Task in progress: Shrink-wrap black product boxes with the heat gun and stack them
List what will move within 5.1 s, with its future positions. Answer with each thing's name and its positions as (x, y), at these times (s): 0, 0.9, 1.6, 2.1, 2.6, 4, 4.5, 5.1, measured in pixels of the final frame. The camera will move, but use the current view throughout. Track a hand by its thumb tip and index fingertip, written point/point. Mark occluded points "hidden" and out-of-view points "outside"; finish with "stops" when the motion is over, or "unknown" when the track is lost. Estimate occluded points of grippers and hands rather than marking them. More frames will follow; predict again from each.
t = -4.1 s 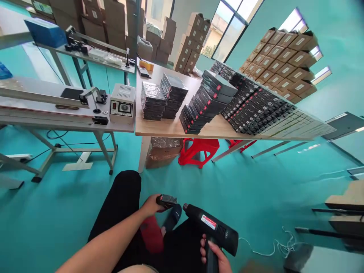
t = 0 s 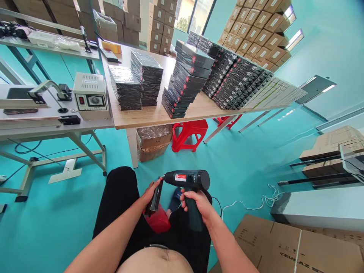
dark teal heat gun: (190, 183) (193, 180) (207, 196) (202, 191) (196, 183) (194, 206) (188, 196) (195, 206)
black product box in film: (155, 197) (153, 184) (156, 183) (159, 191) (159, 191) (157, 187) stops
left hand: (157, 181)/(159, 183) (149, 175)/(156, 178) (150, 176)/(159, 177) (158, 180)/(165, 186) (156, 179)/(163, 185) (154, 177)/(161, 181) stops
right hand: (186, 193)/(183, 192) (188, 197)/(183, 193) (204, 206)/(198, 202) (200, 200)/(193, 196) (192, 201)/(186, 197) (197, 222)/(190, 218) (190, 213)/(183, 209) (200, 222)/(193, 218)

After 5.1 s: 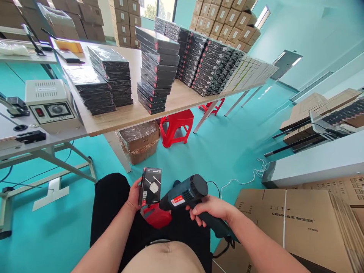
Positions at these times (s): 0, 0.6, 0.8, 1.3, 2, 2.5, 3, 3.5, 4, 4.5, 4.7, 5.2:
dark teal heat gun: (188, 195) (191, 195) (188, 189) (188, 188) (192, 181) (191, 186) (195, 188) (196, 195) (195, 196) (193, 184) (194, 182) (193, 178)
black product box in film: (151, 187) (149, 184) (145, 181) (146, 183) (148, 181) (147, 181) (147, 181) (146, 181) (147, 183) (153, 191) stops
left hand: (145, 178)/(153, 180) (143, 176)/(150, 176) (141, 175)/(147, 175) (140, 176)/(145, 178) (141, 176)/(144, 180) (141, 176)/(143, 180) (143, 180)/(146, 177) (143, 186)/(145, 180) (144, 185)/(144, 182) (148, 188)/(150, 187) stops
right hand: (194, 209)/(188, 206) (193, 214)/(186, 211) (191, 206)/(184, 202) (184, 205)/(178, 201) (187, 194)/(182, 191) (189, 199)/(183, 197) (195, 198)/(188, 195) (198, 210)/(191, 206) (195, 212)/(188, 208) (193, 197)/(186, 193) (193, 195)/(187, 192) (192, 188)/(186, 187)

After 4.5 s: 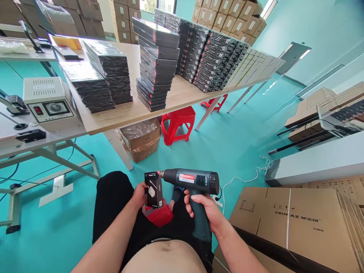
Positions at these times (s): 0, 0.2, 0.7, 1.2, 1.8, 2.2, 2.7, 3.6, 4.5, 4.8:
dark teal heat gun: (194, 183) (194, 182) (194, 177) (188, 207) (192, 204) (205, 188) (199, 180) (180, 180) (190, 177) (193, 172)
black product box in film: (154, 190) (154, 191) (153, 191) (151, 186) (148, 185) (147, 182) (151, 186) stops
left hand: (148, 187)/(150, 185) (149, 187)/(150, 186) (149, 186)/(150, 184) (146, 185)/(147, 183) (144, 182)/(145, 182) (140, 174)/(156, 174) (148, 177)/(160, 179) (148, 177)/(155, 180) (145, 178)/(155, 178) (147, 178)/(157, 180)
right hand: (193, 196)/(187, 192) (194, 194)/(187, 191) (192, 187)/(187, 186) (196, 227)/(188, 223) (194, 224)/(187, 219) (206, 199)/(199, 196) (199, 189)/(192, 186) (181, 198)/(176, 196) (189, 186)/(183, 185) (188, 184)/(183, 182)

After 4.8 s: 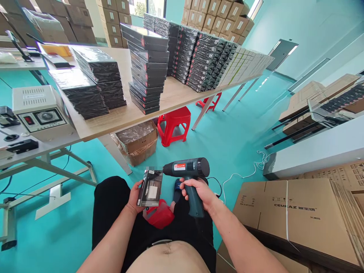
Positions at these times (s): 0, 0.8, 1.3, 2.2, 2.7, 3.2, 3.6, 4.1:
dark teal heat gun: (189, 171) (180, 178) (193, 176) (188, 175) (188, 177) (187, 186) (186, 189) (190, 190)
right hand: (185, 183)/(180, 182) (181, 198)/(176, 196) (187, 187)/(184, 185) (190, 190)/(185, 188) (189, 193)/(184, 191) (186, 200)/(181, 198) (184, 203)/(178, 200) (188, 202)/(182, 200)

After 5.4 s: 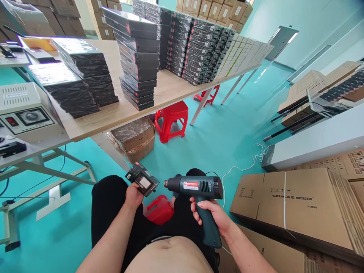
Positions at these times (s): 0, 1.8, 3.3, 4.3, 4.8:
dark teal heat gun: (198, 190) (196, 180) (186, 211) (205, 181) (199, 181)
black product box in film: (142, 179) (154, 191) (142, 188) (158, 182) (158, 183)
left hand: (140, 186)/(140, 180) (149, 190)/(150, 186) (139, 182)/(148, 179) (154, 187)/(156, 181) (153, 189)/(157, 181)
right hand: (199, 203)/(192, 200) (197, 193)/(190, 190) (195, 231)/(186, 225) (205, 192)/(198, 190) (201, 191)/(195, 190)

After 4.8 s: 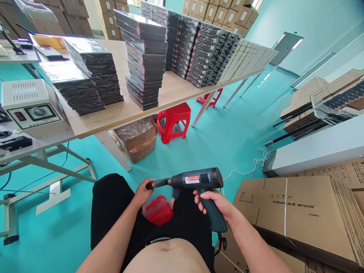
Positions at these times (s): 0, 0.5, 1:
dark teal heat gun: (200, 183) (189, 185) (183, 189)
black product box in film: (159, 184) (155, 186) (149, 187)
right hand: (202, 194)/(196, 192) (189, 202)/(183, 199) (185, 204)/(180, 200)

